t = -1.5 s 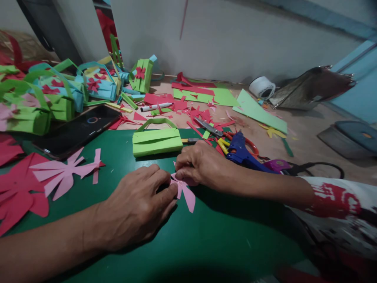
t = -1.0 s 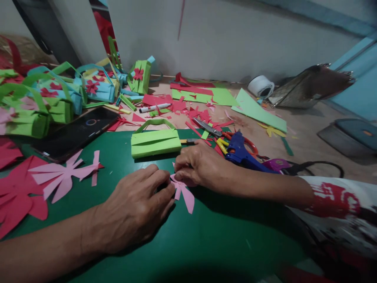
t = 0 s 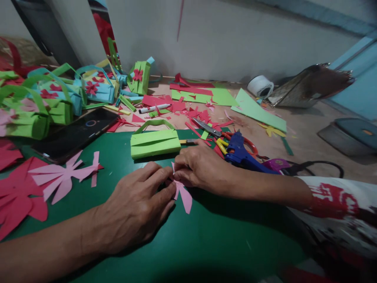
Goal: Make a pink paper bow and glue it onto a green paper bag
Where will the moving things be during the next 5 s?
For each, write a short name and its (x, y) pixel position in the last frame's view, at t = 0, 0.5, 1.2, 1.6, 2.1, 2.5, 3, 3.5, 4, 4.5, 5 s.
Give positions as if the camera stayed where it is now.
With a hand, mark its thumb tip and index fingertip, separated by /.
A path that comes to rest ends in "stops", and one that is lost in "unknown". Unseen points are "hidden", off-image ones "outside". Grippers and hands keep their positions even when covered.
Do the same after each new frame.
right hand: (179, 174)/(185, 180) (177, 174)/(186, 180) (177, 174)/(181, 180) (200, 204)/(195, 201) (196, 197)/(190, 201) (187, 194)/(188, 205) (184, 190)/(197, 199) (179, 189)/(191, 198) (179, 188)/(186, 191) (182, 190)/(186, 191) (186, 191)/(190, 194)

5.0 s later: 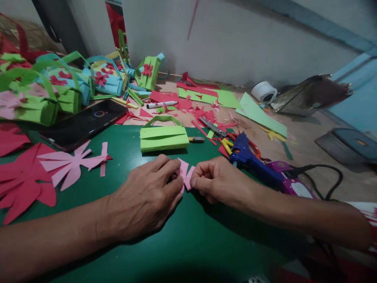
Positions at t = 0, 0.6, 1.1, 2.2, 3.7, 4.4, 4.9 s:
left hand: (183, 190)/(182, 187) (184, 191)/(182, 185) (183, 191)/(183, 186) (182, 191)/(182, 187) (182, 195)/(188, 190) stops
right hand: (193, 186)/(199, 190) (195, 192)/(200, 192) (199, 190)/(196, 191) (196, 185)/(197, 189) (203, 192)/(193, 199) (200, 184)/(195, 198) (204, 168)/(201, 169)

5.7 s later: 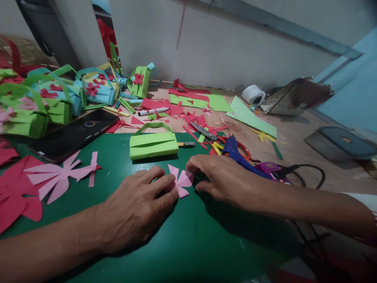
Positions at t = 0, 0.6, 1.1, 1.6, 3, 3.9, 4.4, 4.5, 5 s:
right hand: (200, 185)/(192, 178) (192, 182)/(182, 185) (184, 186)/(185, 190) (181, 184)/(183, 190) (184, 185)/(185, 188) (187, 183)/(191, 189) (185, 182)/(189, 188) stops

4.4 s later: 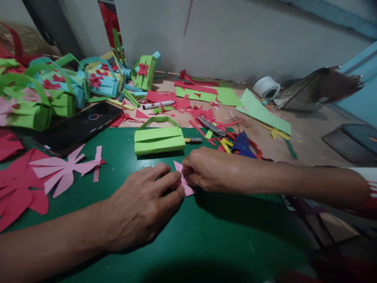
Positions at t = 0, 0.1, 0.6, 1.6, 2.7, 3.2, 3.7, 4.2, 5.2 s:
left hand: (176, 202)/(184, 194) (176, 203)/(184, 195) (176, 203)/(185, 194) (175, 202)/(184, 196) (177, 204)/(182, 196) (177, 202)/(181, 198) (177, 204)/(185, 195) (176, 203)/(186, 193) (175, 196)/(174, 196)
right hand: (192, 181)/(196, 187) (192, 180)/(195, 186) (193, 178)/(195, 186) (189, 179)/(191, 185) (196, 179)/(178, 158) (205, 197)/(177, 186) (209, 193)/(187, 161) (211, 191)/(192, 160) (204, 193)/(182, 165)

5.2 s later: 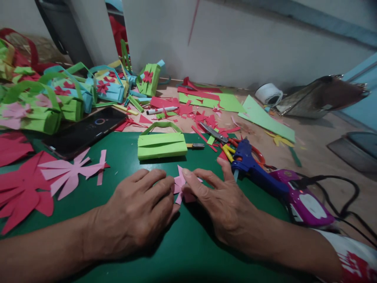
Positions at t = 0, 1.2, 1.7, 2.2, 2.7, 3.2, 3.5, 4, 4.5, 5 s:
pink paper bow: (181, 186) (183, 186) (183, 186) (183, 181) (185, 185) (183, 186) (184, 186) (184, 186) (186, 186) (204, 196)
left hand: (176, 203)/(176, 202) (179, 207)/(180, 201) (178, 198)/(179, 194) (179, 202)/(182, 197) (182, 204)/(182, 195) (182, 210)/(182, 200) (181, 213)/(182, 201) (181, 211)/(183, 197) (180, 209)/(186, 197) (184, 217)/(195, 209)
right hand: (206, 200)/(184, 171) (208, 196)/(188, 164) (210, 201)/(182, 179) (204, 211)/(176, 198) (223, 214)/(194, 179) (221, 213)/(194, 174) (209, 205)/(189, 164) (206, 183)/(192, 155) (207, 174)/(203, 177) (199, 198)/(185, 161)

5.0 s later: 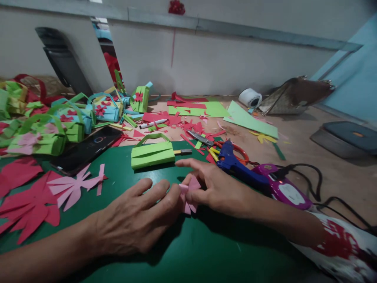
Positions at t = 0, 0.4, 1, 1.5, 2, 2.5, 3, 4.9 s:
pink paper bow: (188, 193) (189, 188) (188, 180) (192, 175) (189, 177) (189, 175) (175, 172) (170, 163)
left hand: (170, 212)/(181, 205) (169, 202)/(184, 183) (187, 174)/(183, 184) (191, 172)/(191, 175) (194, 177)/(186, 182) (198, 182)/(191, 173) (185, 172)/(181, 173) (175, 162)/(180, 167)
right hand: (184, 196)/(172, 166) (187, 185)/(179, 161) (190, 178)/(187, 156) (192, 167)/(193, 149) (192, 176)/(191, 152) (189, 175)/(190, 152) (222, 166)/(220, 143) unknown

